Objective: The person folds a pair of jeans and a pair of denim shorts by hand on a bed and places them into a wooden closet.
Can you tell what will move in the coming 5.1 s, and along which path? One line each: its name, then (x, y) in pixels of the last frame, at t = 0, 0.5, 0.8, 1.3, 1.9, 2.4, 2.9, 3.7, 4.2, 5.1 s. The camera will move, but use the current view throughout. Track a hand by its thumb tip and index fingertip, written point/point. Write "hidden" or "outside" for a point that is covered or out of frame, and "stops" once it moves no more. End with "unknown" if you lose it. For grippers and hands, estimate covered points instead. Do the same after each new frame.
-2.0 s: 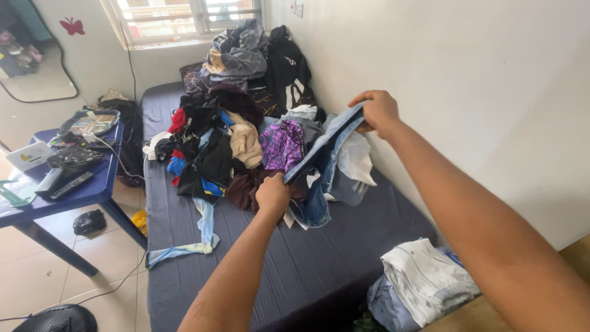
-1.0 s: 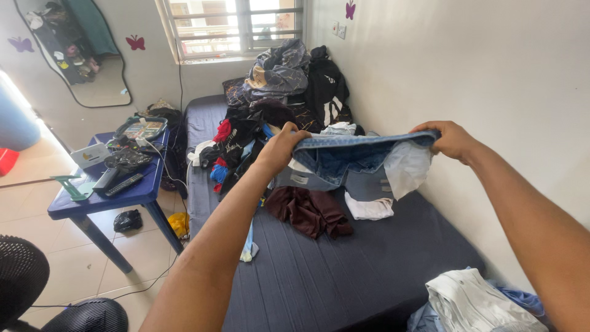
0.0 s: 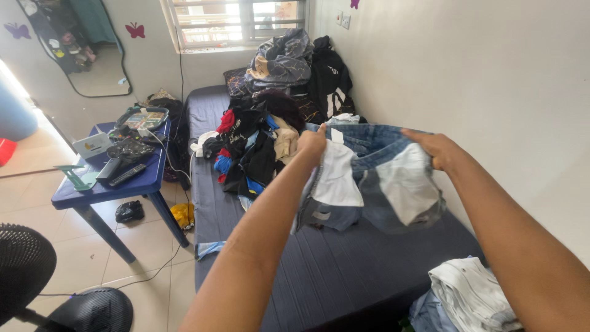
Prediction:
light blue denim shorts: (369, 178) (373, 173) (366, 182) (357, 216) (345, 264) (352, 259) (353, 258) (356, 254) (353, 262) (355, 262)
left hand: (326, 125)/(313, 138) (376, 105)/(368, 117) (341, 123)/(332, 129) (304, 205)/(309, 207) (318, 245)/(313, 241) (339, 259)/(339, 249) (361, 264)/(352, 249) (352, 258)/(343, 246) (340, 263)/(341, 258) (339, 262)/(336, 257)
right hand: (406, 133)/(410, 147) (381, 128)/(391, 123) (398, 137)/(402, 136) (390, 173)/(384, 149) (348, 247)/(347, 235) (345, 284)/(356, 266) (338, 286)/(360, 270) (364, 274)/(381, 261) (384, 280)/(399, 293) (408, 279)/(416, 280)

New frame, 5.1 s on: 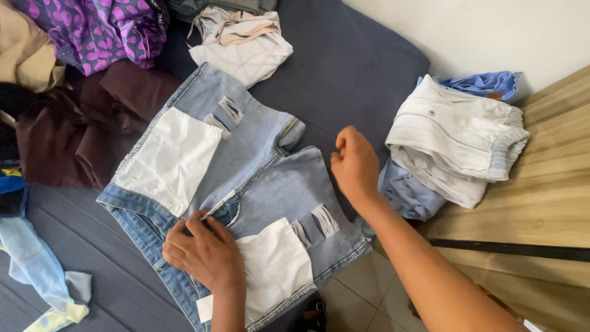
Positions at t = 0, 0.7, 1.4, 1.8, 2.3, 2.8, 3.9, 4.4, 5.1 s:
light blue denim shorts: (238, 196) (235, 204) (221, 219) (215, 221) (187, 256) (178, 265) (181, 252) (175, 229) (177, 198)
left hand: (211, 219)/(200, 213) (173, 238)/(156, 231) (181, 234)/(146, 234) (156, 234)/(142, 231) (148, 239)/(144, 236) (156, 233)/(122, 216) (150, 196)/(141, 172) (142, 144)/(119, 140) (145, 93)/(140, 81)
right hand: (329, 159)/(340, 152) (210, 248)/(204, 222) (190, 235)/(189, 214) (175, 262)/(164, 233) (147, 279)/(146, 270) (178, 229)/(177, 195) (167, 213)/(164, 183) (157, 168)/(152, 145) (152, 150)/(157, 119)

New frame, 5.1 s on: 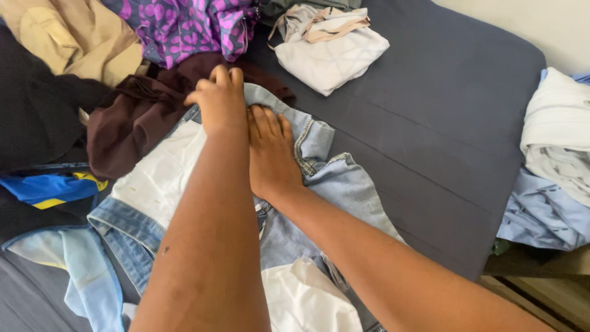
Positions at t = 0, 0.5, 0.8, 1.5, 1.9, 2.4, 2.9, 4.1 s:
light blue denim shorts: (254, 207) (251, 201) (245, 206) (237, 250) (232, 313) outside outside (237, 300)
left hand: (229, 87)/(225, 74) (232, 100)/(220, 72) (228, 108)/(205, 76) (240, 188)/(235, 162) (228, 252)/(196, 225) (217, 310)/(160, 281) (200, 312)/(150, 291) (124, 253)/(106, 229)
right hand: (239, 145)/(249, 109) (240, 139)/(248, 103) (241, 144)/(242, 104) (252, 172)/(276, 151) (244, 249)/(259, 209) (215, 289)/(211, 238) (221, 267)/(222, 231) (247, 192)/(240, 158)

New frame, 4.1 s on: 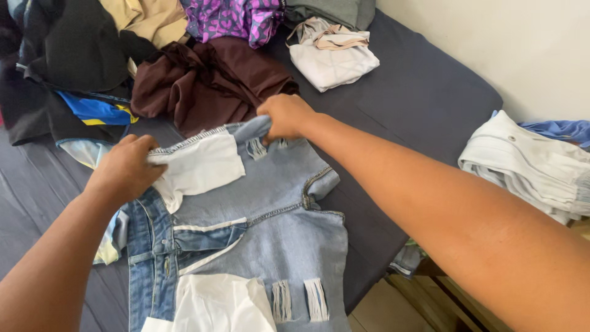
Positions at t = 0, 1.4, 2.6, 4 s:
light blue denim shorts: (240, 226) (260, 249) (246, 263) (288, 276)
left hand: (166, 170)/(155, 150) (189, 307)/(226, 274) (260, 264)/(237, 224) (272, 271)/(276, 225)
right hand: (265, 147)/(264, 122) (350, 287)/(328, 278) (245, 269)/(272, 224) (299, 299)/(342, 264)

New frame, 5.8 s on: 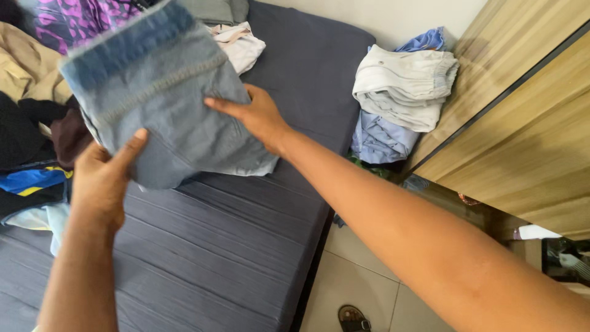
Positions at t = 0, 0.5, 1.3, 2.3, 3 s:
light blue denim shorts: (166, 101) (246, 194) (255, 194) (205, 223) (182, 235)
left hand: (141, 136)/(139, 127) (195, 204)/(201, 221) (242, 194)/(230, 170) (192, 212)/(174, 193) (169, 267)/(137, 247)
right hand: (209, 104)/(213, 100) (273, 183)/(281, 183) (242, 191)/(240, 159) (205, 227)/(213, 198) (174, 252)/(176, 208)

